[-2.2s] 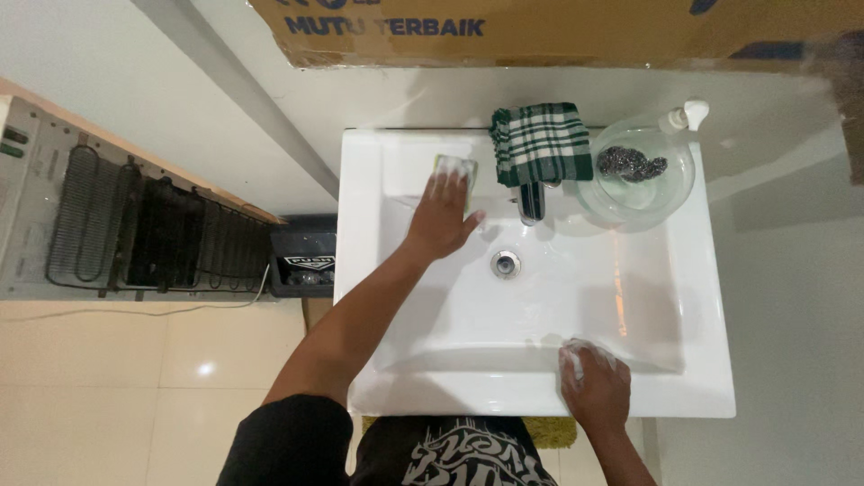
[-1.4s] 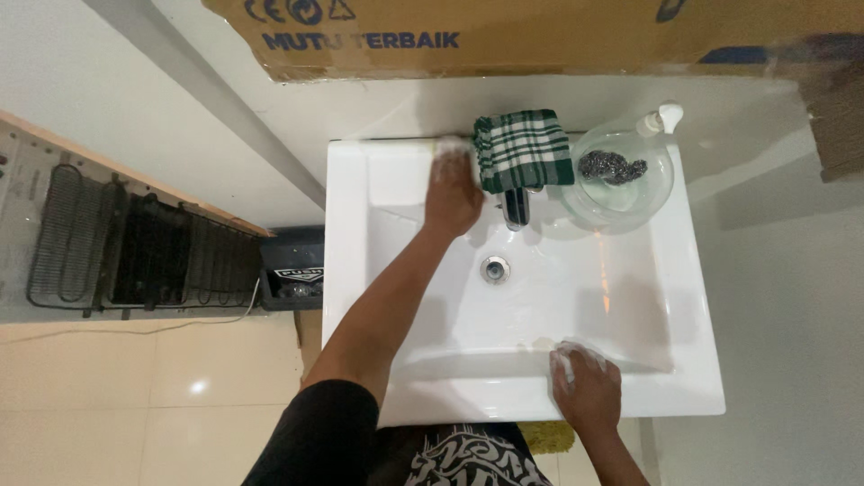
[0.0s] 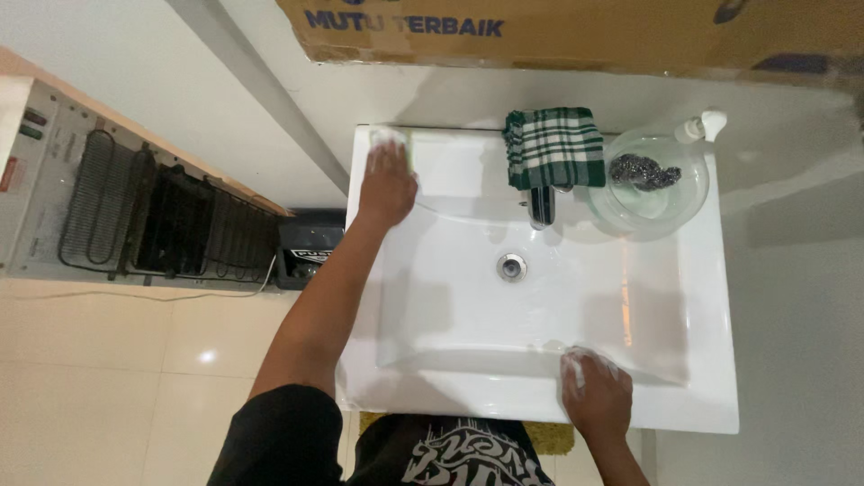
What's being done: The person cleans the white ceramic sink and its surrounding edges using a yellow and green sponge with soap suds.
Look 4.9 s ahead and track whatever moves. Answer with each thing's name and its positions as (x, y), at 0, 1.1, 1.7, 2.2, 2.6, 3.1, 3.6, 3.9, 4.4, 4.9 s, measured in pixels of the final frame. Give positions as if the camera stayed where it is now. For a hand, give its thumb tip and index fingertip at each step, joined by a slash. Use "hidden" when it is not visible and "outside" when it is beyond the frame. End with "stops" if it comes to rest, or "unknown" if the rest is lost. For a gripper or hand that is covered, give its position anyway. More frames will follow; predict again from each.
yellow and green sponge: (389, 147) (466, 170) (463, 165) (466, 156) (444, 165) (479, 193) (500, 202) (473, 200) (479, 204) (471, 211)
left hand: (414, 174)/(400, 142) (478, 209)/(473, 173) (397, 221)/(387, 191) stops
right hand: (567, 362)/(572, 353) (563, 361)/(567, 352) (422, 191)/(446, 156) (446, 175)/(468, 147) (426, 193)/(441, 164) (447, 207)/(472, 188) (468, 203)/(497, 199) (457, 207)/(479, 201) (474, 206)/(490, 202) (464, 208)/(482, 208)

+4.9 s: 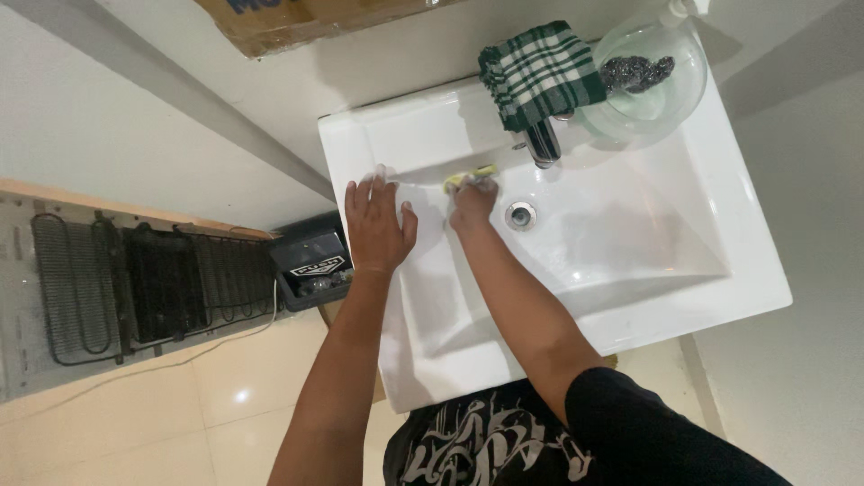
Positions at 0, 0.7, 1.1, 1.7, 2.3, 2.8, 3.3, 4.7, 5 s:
yellow and green sponge: (470, 178) (427, 178) (457, 176) (469, 142) (467, 126) (473, 141) (464, 109) (465, 113) (430, 139)
left hand: (405, 205)/(393, 185) (392, 208)/(382, 182) (386, 209)/(375, 178) (380, 209)/(360, 173) (380, 211)/(361, 176) stops
right hand: (462, 177)/(479, 171) (421, 178)/(428, 170) (453, 176)/(469, 170) (461, 154)/(486, 128) (450, 148)/(463, 130) (464, 165)/(477, 137) (423, 151)/(455, 128) (427, 128)/(473, 107) (424, 160)/(425, 133)

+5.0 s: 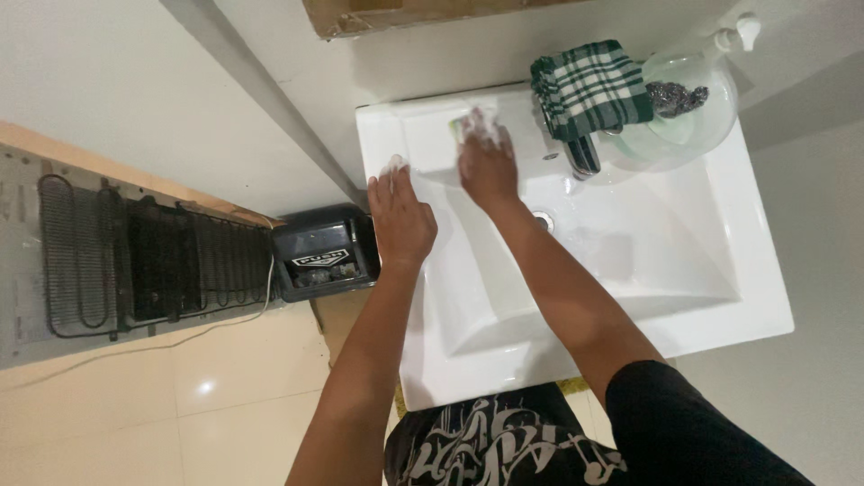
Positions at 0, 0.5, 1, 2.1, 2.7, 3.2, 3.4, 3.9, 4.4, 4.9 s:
yellow and green sponge: (473, 132) (434, 150) (446, 155) (467, 149) (402, 129) (366, 150) (386, 160) (401, 218) (411, 217) (424, 212)
left hand: (417, 201)/(404, 165) (418, 203)/(408, 167) (419, 201)/(410, 165) (420, 200)/(409, 164) (379, 254)/(353, 227) (388, 276)/(359, 254) (390, 275)/(362, 254) (383, 276)/(358, 257) (385, 275)/(355, 258) (393, 272)/(361, 255)
right hand: (459, 153)/(462, 127) (437, 165)/(423, 146) (503, 120)/(476, 118) (460, 171)/(458, 137) (401, 151)/(396, 117) (376, 170)/(358, 142) (394, 176)/(381, 148) (409, 234)/(388, 219) (424, 219)/(395, 214) (436, 216)/(409, 212)

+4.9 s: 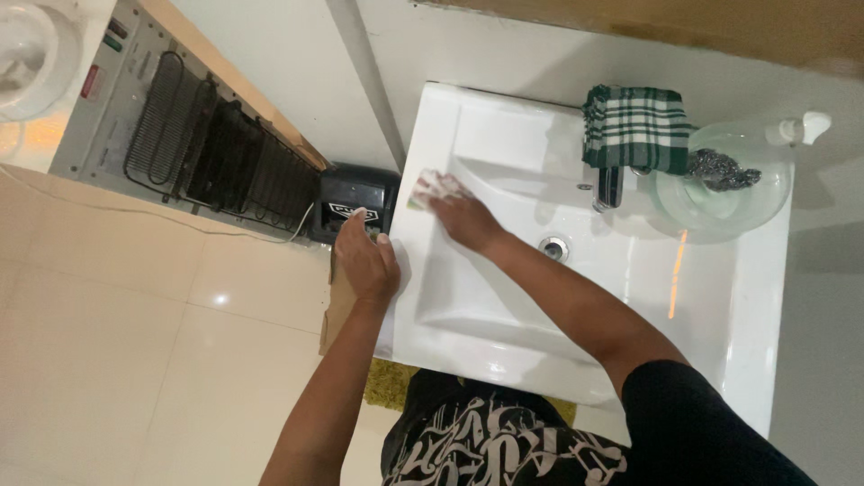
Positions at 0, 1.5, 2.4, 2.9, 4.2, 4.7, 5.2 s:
yellow and green sponge: (429, 193) (412, 209) (398, 243) (385, 267) (444, 358) (456, 349) (631, 371)
left hand: (381, 234)/(359, 209) (345, 284)/(337, 267) (354, 290)/(338, 268) (347, 290)/(335, 268) (376, 291)/(355, 268) (373, 293)/(351, 269) (369, 295)/(350, 273)
right hand: (442, 205)/(419, 192) (417, 214)/(418, 195) (406, 243)/(401, 228) (394, 266)/(390, 252) (445, 356)/(444, 345) (453, 347)/(462, 335) (631, 365)/(638, 359)

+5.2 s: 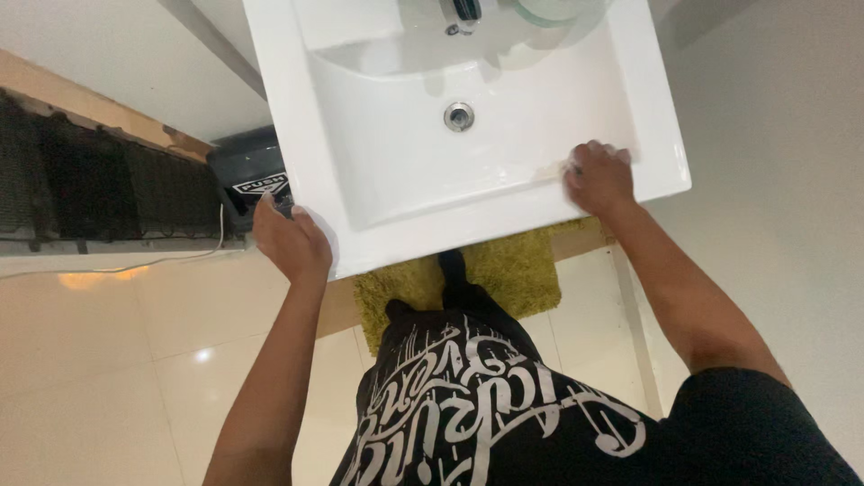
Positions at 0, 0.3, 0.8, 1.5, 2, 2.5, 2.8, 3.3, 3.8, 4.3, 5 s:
yellow and green sponge: (572, 167) (415, 210) (457, 205) (397, 225) (395, 219) (413, 215) (376, 210) (380, 133) (390, 142) (401, 146) (466, 67)
left hand: (297, 210)/(266, 196) (296, 213)/(264, 199) (291, 212)/(256, 200) stops
right hand: (573, 167)/(578, 161) (420, 215)/(425, 216) (455, 215)/(457, 191) (387, 223)/(396, 228) (397, 226)/(400, 225) (407, 218)/(411, 217) (380, 217)/(374, 211) (382, 151)/(378, 132) (395, 156)/(394, 133) (407, 161)/(399, 136) (476, 77)/(502, 62)

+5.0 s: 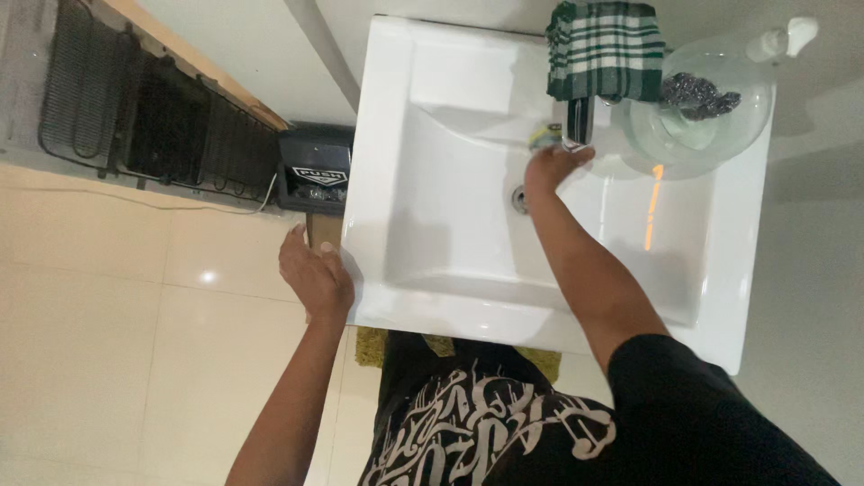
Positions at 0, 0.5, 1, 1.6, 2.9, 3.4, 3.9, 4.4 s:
yellow and green sponge: (545, 138) (613, 133) (618, 137) (430, 191) (364, 36) (363, 56) (347, 65) (353, 54)
left hand: (326, 247)/(299, 227) (332, 244)/(307, 223) (326, 245)/(306, 223) (409, 189)/(401, 164) (377, 48)/(351, 36) (369, 52)/(366, 65) (355, 74)/(350, 76) (360, 65)/(357, 57)
right hand: (551, 151)/(583, 144) (587, 123)/(616, 136) (633, 146)/(627, 134) (450, 194)/(444, 156) (535, 270)/(544, 266) (534, 269)/(546, 270) (528, 269)/(540, 268) (525, 261)/(538, 259)

